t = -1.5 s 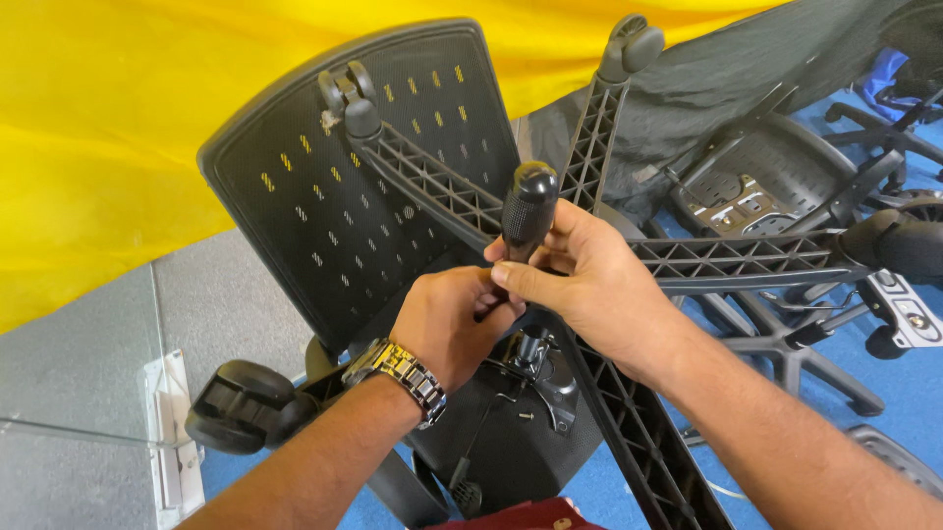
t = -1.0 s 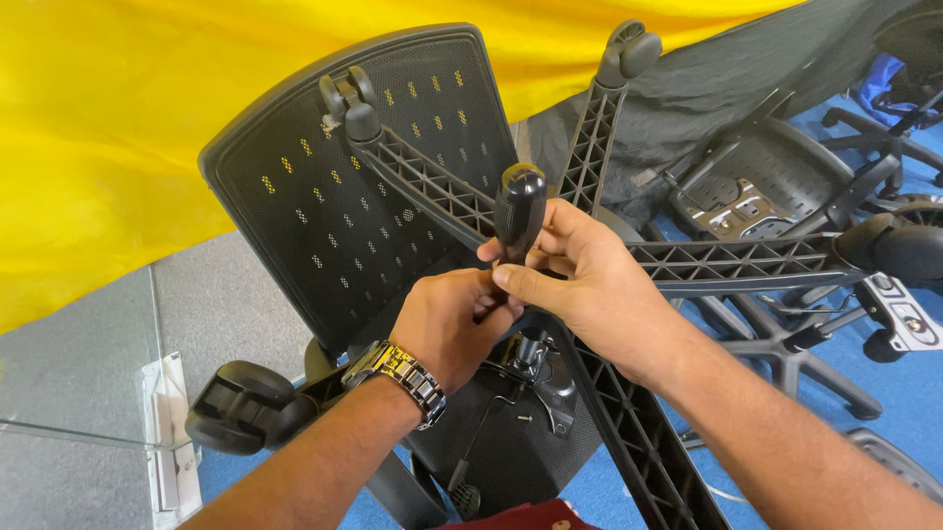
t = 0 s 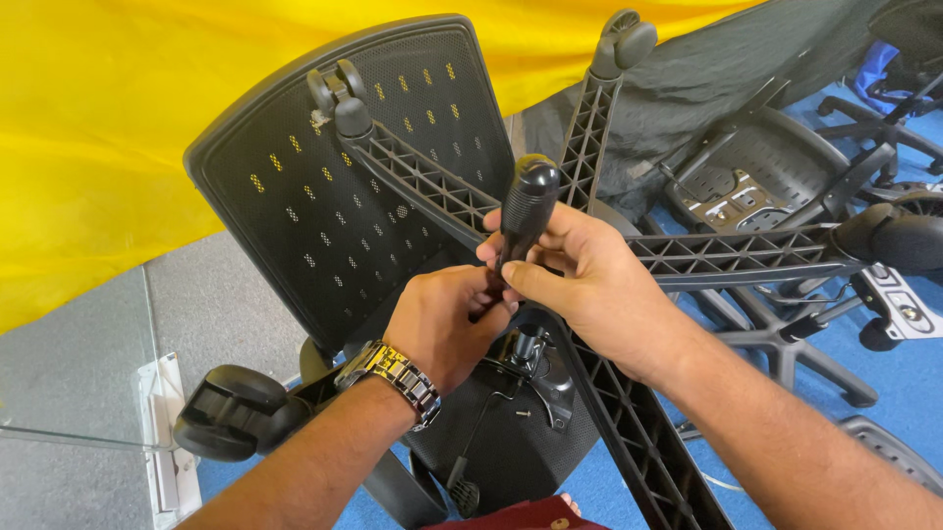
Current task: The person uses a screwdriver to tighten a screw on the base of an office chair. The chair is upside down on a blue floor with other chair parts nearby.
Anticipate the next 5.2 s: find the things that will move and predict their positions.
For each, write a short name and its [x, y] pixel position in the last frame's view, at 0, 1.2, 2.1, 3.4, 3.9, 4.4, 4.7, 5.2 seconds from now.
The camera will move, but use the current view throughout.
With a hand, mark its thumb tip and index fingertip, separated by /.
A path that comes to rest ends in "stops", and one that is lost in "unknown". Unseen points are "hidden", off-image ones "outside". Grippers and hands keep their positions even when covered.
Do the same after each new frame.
black-handled screwdriver: [525, 215] [516, 208] [517, 211] [505, 206] [500, 209] [501, 218] [503, 213] [498, 206]
right hand: [507, 272]/[490, 229] [497, 271]/[489, 243] [498, 272]/[502, 242] [495, 261]/[489, 239] [499, 265]/[484, 237] [483, 276]/[483, 254] [496, 269]/[481, 237] [490, 271]/[481, 244]

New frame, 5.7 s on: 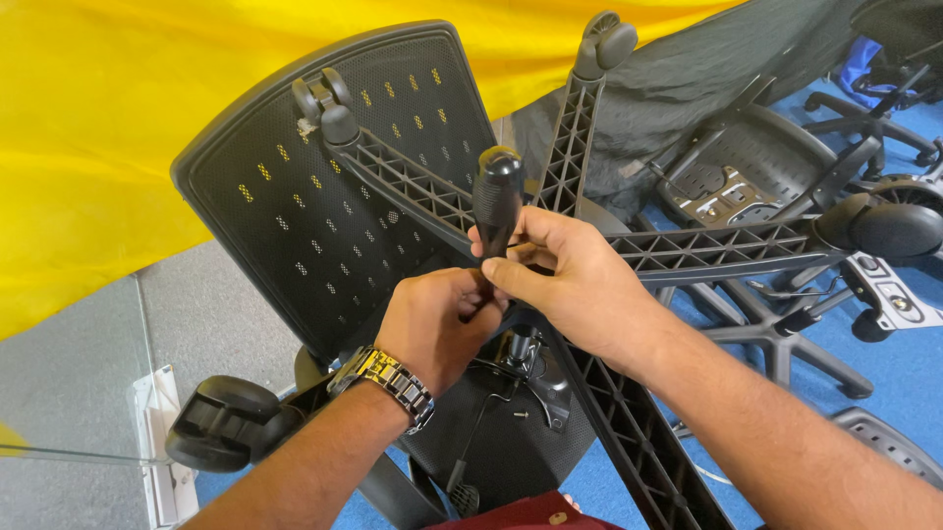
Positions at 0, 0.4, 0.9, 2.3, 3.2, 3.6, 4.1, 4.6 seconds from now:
black-handled screwdriver: [497, 209] [488, 213] [492, 213] [532, 152] [503, 202] [499, 212] [503, 212] [489, 217]
left hand: [494, 308]/[494, 299] [502, 304]/[486, 303] [501, 307]/[501, 305] [474, 297]/[479, 277] [488, 301]/[479, 293] stops
right hand: [490, 273]/[475, 246] [488, 275]/[479, 256] [481, 279]/[478, 259] [509, 213]/[494, 179] [484, 258]/[475, 232] [473, 275]/[482, 247] [468, 273]/[476, 253] [465, 277]/[488, 252]

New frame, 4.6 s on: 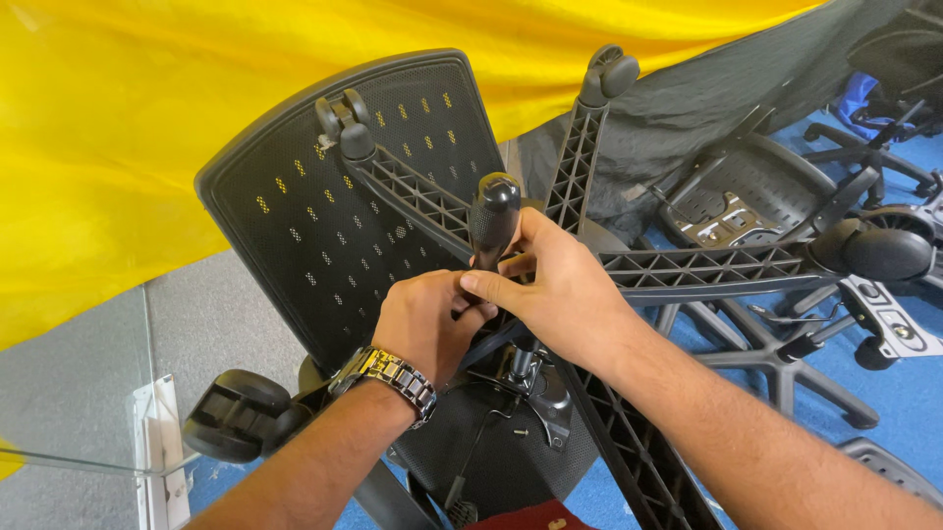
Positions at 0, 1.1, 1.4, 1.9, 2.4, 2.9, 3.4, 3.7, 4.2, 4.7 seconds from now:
black-handled screwdriver: [492, 227] [504, 221] [515, 226] [501, 237] [503, 232] [516, 229] [523, 219] [514, 220] [502, 220] [494, 226]
left hand: [491, 306]/[475, 301] [490, 305]/[486, 295] stops
right hand: [469, 283]/[491, 259] [475, 276]/[472, 247] [480, 284]/[497, 257] [476, 291]/[477, 267] [471, 285]/[482, 262] [480, 285]/[493, 266] [485, 265]/[483, 254] [484, 273]/[479, 242] stops

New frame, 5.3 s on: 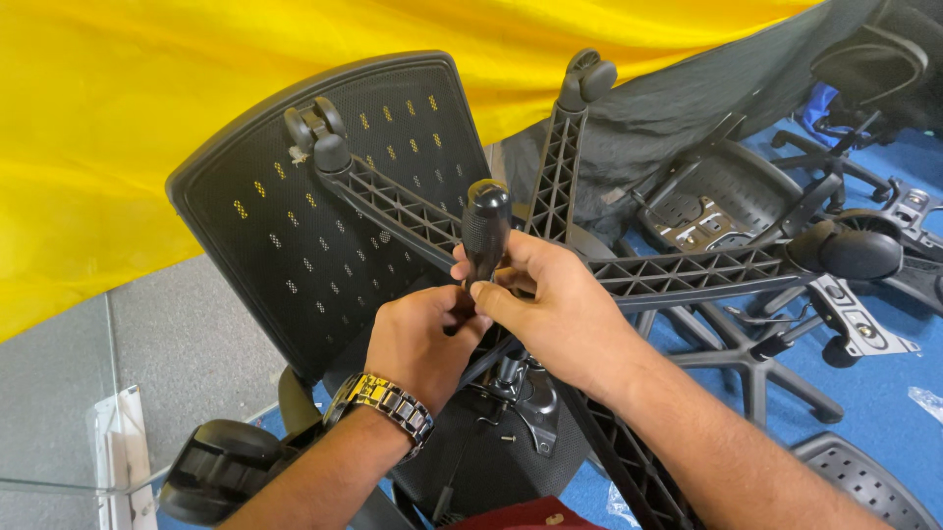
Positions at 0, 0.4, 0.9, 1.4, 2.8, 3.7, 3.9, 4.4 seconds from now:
black-handled screwdriver: [485, 236] [489, 233] [487, 236] [493, 243] [492, 234] [500, 238] [495, 233] [504, 240]

